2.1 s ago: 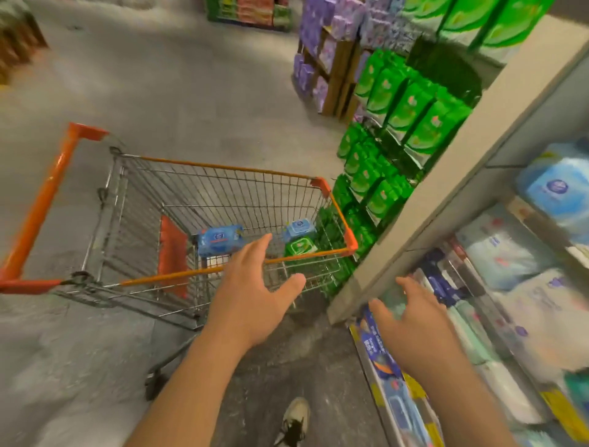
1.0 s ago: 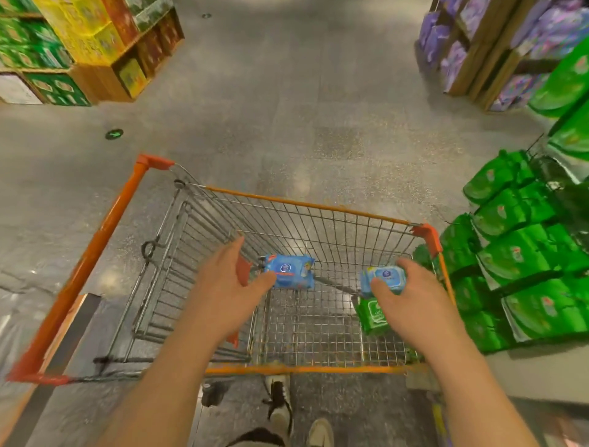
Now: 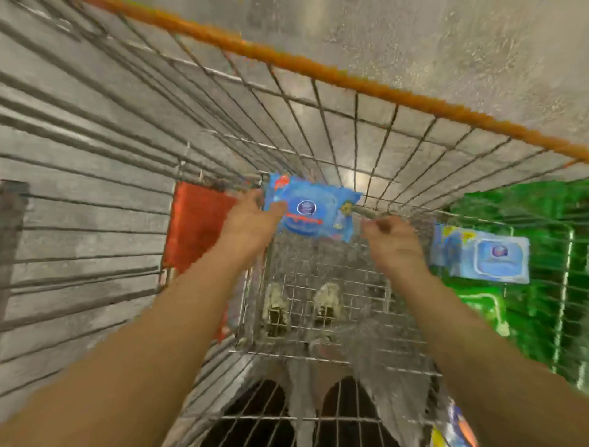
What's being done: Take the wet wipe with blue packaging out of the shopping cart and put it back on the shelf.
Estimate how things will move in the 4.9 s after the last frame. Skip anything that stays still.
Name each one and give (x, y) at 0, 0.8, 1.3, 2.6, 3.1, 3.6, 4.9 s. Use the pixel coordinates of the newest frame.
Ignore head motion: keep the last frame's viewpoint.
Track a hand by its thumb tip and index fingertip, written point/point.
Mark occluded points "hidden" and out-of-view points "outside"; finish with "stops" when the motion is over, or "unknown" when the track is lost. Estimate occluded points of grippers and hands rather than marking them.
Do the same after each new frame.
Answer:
large blue wet wipe pack with red labels: (311, 208) (373, 222) hidden hidden hidden hidden hidden
left hand: (282, 205)/(271, 197) (362, 203)/(339, 208) unknown
right hand: (363, 222)/(370, 231) (389, 213)/(394, 203) unknown

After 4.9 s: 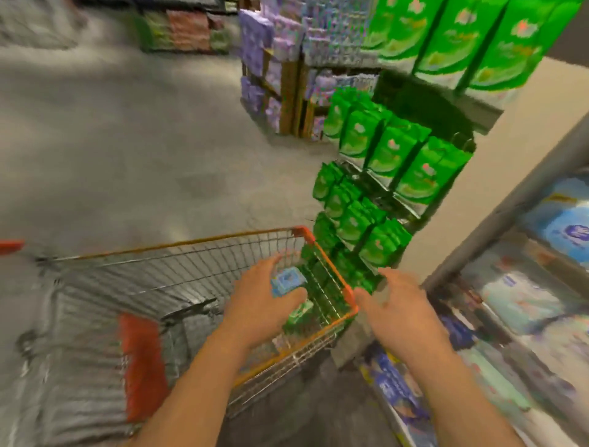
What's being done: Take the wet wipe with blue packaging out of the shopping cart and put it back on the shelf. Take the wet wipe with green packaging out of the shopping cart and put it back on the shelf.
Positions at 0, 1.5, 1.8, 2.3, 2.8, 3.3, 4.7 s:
green wet wipe pack: (299, 315) (294, 311) (293, 311) (272, 274) (309, 253) (544, 371) hidden
left hand: (303, 287)/(282, 249) (282, 292)/(284, 318) (286, 300)/(284, 310) (267, 252)/(259, 273) (310, 226)/(300, 241) (583, 351)/(536, 354) unknown
right hand: (354, 287)/(378, 268) (289, 306)/(302, 301) (288, 305)/(297, 298) (265, 263)/(277, 262) (302, 239)/(325, 241) (569, 361)/outside unknown

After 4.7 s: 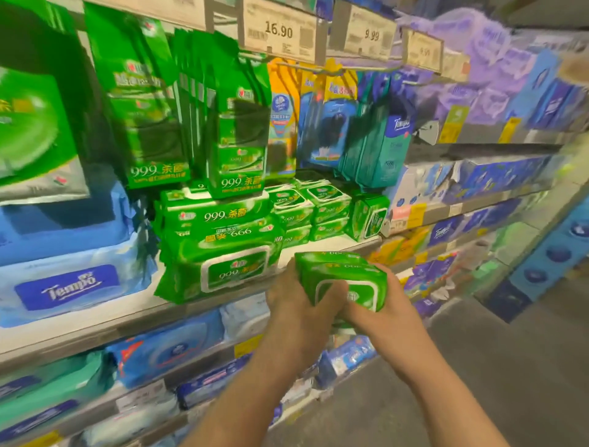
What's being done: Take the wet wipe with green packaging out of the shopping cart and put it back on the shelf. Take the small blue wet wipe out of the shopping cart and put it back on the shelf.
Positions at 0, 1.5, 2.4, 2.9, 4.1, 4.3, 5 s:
green wet wipe pack: (342, 286) (378, 237) (348, 228) (341, 230) hidden hidden hidden
left hand: (340, 282)/(325, 269) (328, 246)/(333, 211) (307, 265)/(315, 229) (333, 252)/(318, 218) unknown
right hand: (332, 298)/(354, 264) (371, 244)/(375, 214) (346, 235)/(349, 220) (339, 234)/(330, 209) unknown

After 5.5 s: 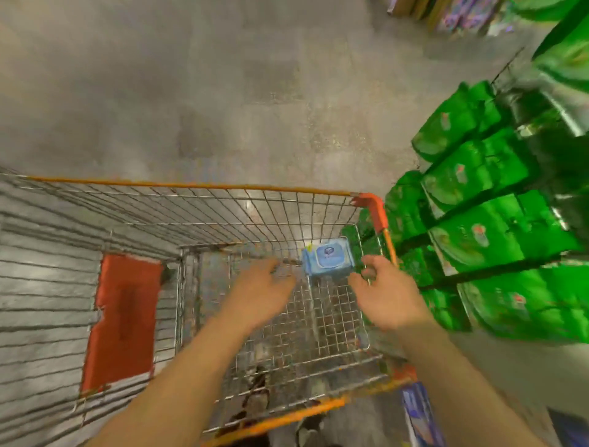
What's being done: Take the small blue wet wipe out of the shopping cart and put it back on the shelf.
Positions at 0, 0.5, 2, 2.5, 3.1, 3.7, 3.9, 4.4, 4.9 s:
small light blue wet wipe pack: (328, 257) (326, 258) (400, 255) hidden hidden hidden hidden hidden hidden
left hand: (294, 272)/(283, 260) (312, 250)/(311, 255) (413, 267)/(392, 214) unknown
right hand: (353, 273)/(356, 262) (329, 258)/(339, 260) (366, 264)/(440, 230) unknown

